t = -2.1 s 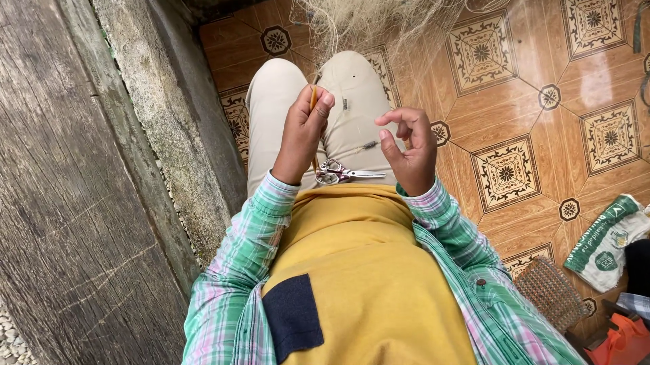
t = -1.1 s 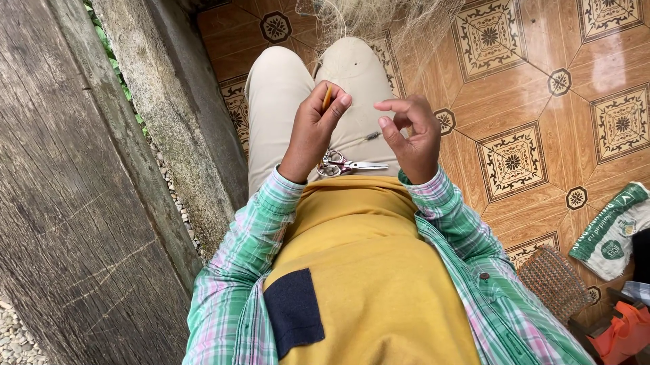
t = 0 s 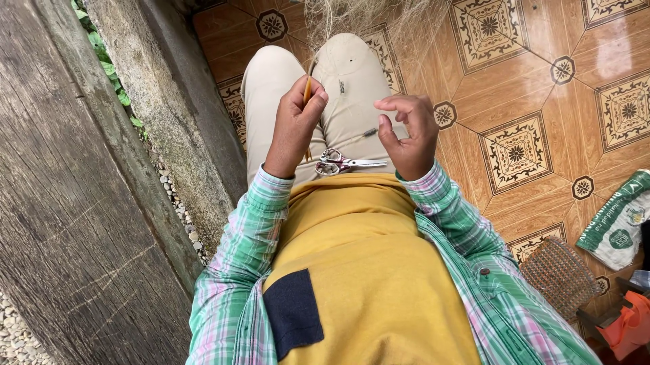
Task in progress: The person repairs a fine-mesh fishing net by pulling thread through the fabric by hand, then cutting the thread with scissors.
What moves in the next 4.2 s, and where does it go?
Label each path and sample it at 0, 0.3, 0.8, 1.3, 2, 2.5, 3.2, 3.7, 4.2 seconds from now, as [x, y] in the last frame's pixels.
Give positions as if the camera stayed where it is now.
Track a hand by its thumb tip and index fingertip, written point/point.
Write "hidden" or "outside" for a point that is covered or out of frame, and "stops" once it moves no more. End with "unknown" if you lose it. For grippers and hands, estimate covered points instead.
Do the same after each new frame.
orange netting needle: [307, 97] [313, 101] [311, 100] [315, 100] [341, 119] [377, 94] [415, 98] [386, 94] [388, 105]
fine-mesh fishing net with sinkers: [371, 14] [371, 16] [371, 19] [369, 21] [369, 25] [365, 28] [369, 30] stops
left hand: [325, 93]/[322, 101] [332, 99]/[328, 106] [329, 95]/[326, 105] [336, 91]/[334, 92] [352, 120]/[346, 123] [387, 94]/[381, 92] [403, 97]/[398, 100] [396, 98]/[395, 93] [390, 113]/[384, 98]
right hand: [381, 113]/[382, 108] [378, 112]/[370, 102] [379, 115]/[381, 81] [386, 113]/[383, 86] [404, 106]/[401, 81] [402, 109]/[399, 91] [414, 107]/[407, 103] [421, 107]/[411, 86] [421, 108]/[411, 87]

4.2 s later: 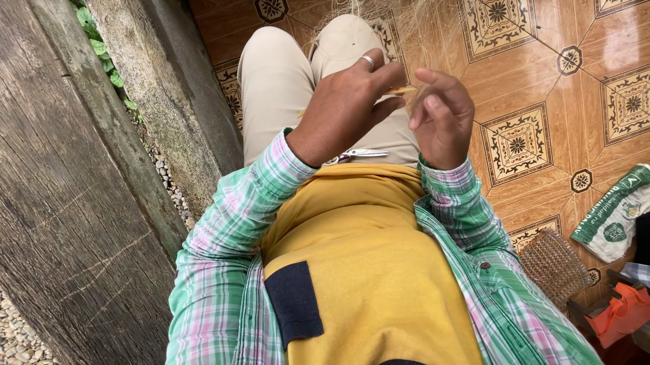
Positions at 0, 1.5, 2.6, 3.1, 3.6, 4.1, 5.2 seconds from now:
orange netting needle: [394, 91] [352, 88] [352, 105] [352, 101] [356, 112] [339, 105] [314, 84]
fine-mesh fishing net with sinkers: [381, 9] [397, 19] [396, 19] [395, 17] [390, 12] [382, 2] outside
left hand: [396, 100]/[390, 84] [357, 104]/[345, 94] [363, 112]/[352, 105] [362, 108]/[349, 102] [364, 117]/[354, 116] [354, 109]/[343, 113] [327, 93]/[335, 87]
right hand: [429, 96]/[419, 73] [407, 95]/[408, 93] [398, 98]/[397, 95] [400, 100]/[402, 100] [399, 86]/[401, 81] [395, 88]/[397, 75] [422, 84]/[421, 83]

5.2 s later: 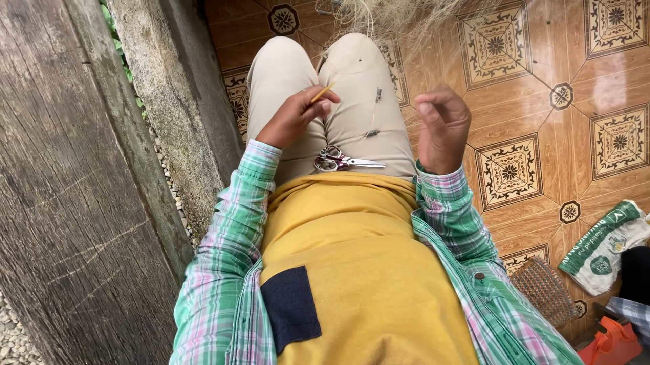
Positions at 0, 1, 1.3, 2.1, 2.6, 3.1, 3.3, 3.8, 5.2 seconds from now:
orange netting needle: [319, 95] [387, 109] [389, 111] [411, 139] [444, 223] [417, 174] [409, 175] [398, 155] [385, 120]
fine-mesh fishing net with sinkers: [391, 15] [404, 7] [403, 5] [403, 9] [399, 12] [400, 19] stops
left hand: [331, 105]/[339, 99] [367, 108]/[375, 111] [369, 111]/[377, 111] [420, 145]/[425, 142] [449, 219]/[455, 219] [424, 177]/[425, 153] [415, 168]/[411, 143] [398, 135]/[388, 116] [393, 144]/[388, 100]
right hand: [421, 102]/[420, 101] [407, 113]/[407, 110] [406, 114]/[406, 112] [402, 126]/[400, 126] [427, 105]/[423, 105] [436, 103]/[433, 101] [437, 103]/[436, 101] [430, 110]/[431, 111] [413, 96]/[410, 95]

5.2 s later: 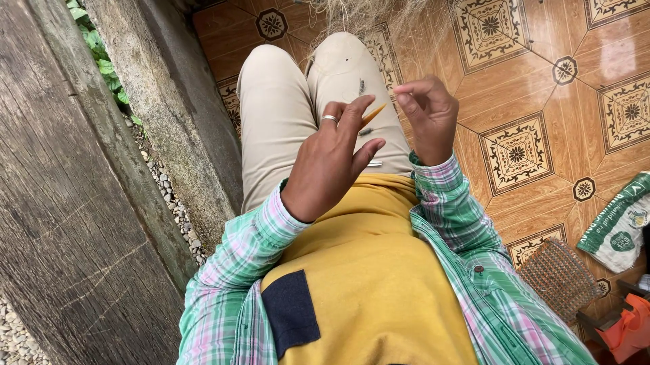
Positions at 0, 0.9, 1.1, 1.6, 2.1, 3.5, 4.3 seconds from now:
orange netting needle: [369, 118] [404, 210] [405, 225] [400, 221] [394, 222] [371, 211] [372, 141]
left hand: [380, 141]/[370, 97] [395, 209]/[384, 204] [392, 221]/[384, 217] [386, 216]/[377, 215] [380, 218]/[367, 219] [362, 206]/[351, 208] [381, 143]/[358, 151]
right hand: [397, 90]/[394, 88] [397, 94]/[395, 93] [397, 95]/[395, 95] [408, 104]/[401, 101] [416, 100]/[400, 106] [404, 102]/[402, 99] [410, 66]/[410, 69]

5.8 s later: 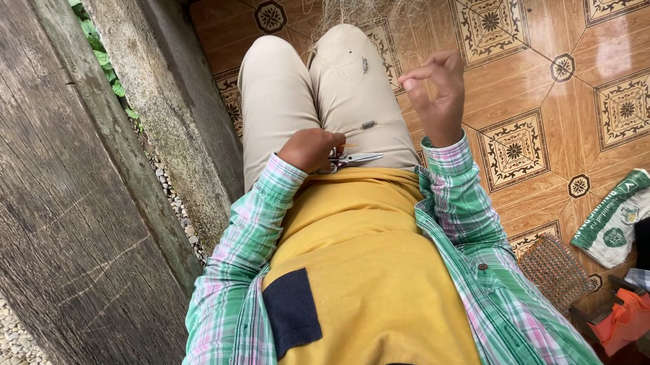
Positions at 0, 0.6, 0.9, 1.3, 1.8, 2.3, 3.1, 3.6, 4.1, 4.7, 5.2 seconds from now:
orange netting needle: [339, 149] [348, 153] [348, 138] [357, 148] [359, 148] [359, 153] [356, 155] [355, 155] [333, 140] [331, 117] [373, 64]
small metal scissors: [343, 159] [348, 170] [373, 136] [378, 147] [382, 148] [383, 151] [379, 151] [376, 154] [333, 162] stops
fine-mesh fishing net with sinkers: [376, 11] [371, 10] [369, 12] [371, 14] [371, 16] [372, 16] [369, 14] [371, 11] [374, 9] outside outside
left hand: [323, 161]/[337, 150] [333, 175]/[344, 164] [359, 154]/[365, 136] [359, 170]/[368, 144] [360, 170]/[370, 143] [362, 169]/[374, 146] [359, 167]/[371, 147] [358, 168]/[370, 147] [316, 162]/[320, 148] [345, 137]/[349, 129] [384, 74]/[392, 49]
right hand: [407, 79]/[407, 80] [402, 69]/[412, 70] [404, 91]/[415, 94] [424, 133]/[430, 127] [418, 148]/[424, 141] [415, 152]/[426, 145] [410, 155]/[427, 148] [410, 157]/[419, 148] [409, 111]/[414, 107] [414, 117]/[416, 113] [391, 130]/[393, 127]

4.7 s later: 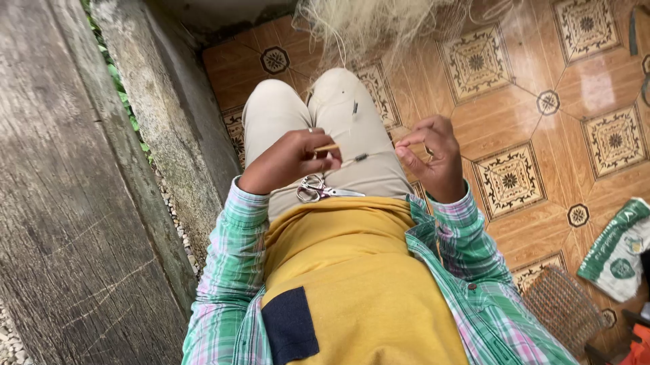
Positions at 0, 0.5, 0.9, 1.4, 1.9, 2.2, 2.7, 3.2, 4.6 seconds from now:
orange netting needle: [324, 149] [361, 103] [334, 103] [298, 98] [291, 103] [289, 112] [296, 121] [296, 121] [331, 146]
fine-mesh fishing net with sinkers: [374, 25] outside [375, 11] [354, 30] [351, 36] [353, 41] [355, 53] [355, 60] [348, 61]
left hand: [337, 166]/[341, 159] [370, 112]/[376, 91] [347, 110]/[335, 109] [316, 112]/[302, 112] [307, 118]/[296, 121] [303, 126]/[294, 126] [309, 137]/[295, 138] [309, 135]/[295, 137] [317, 137]/[335, 131]
right hand: [398, 148]/[401, 146] [377, 160]/[379, 158] [382, 154]/[384, 152] [368, 146]/[368, 139] [359, 148]/[362, 129] [359, 146]/[361, 124] [365, 131]/[357, 114] [367, 110]/[364, 97] [350, 125]/[347, 123]

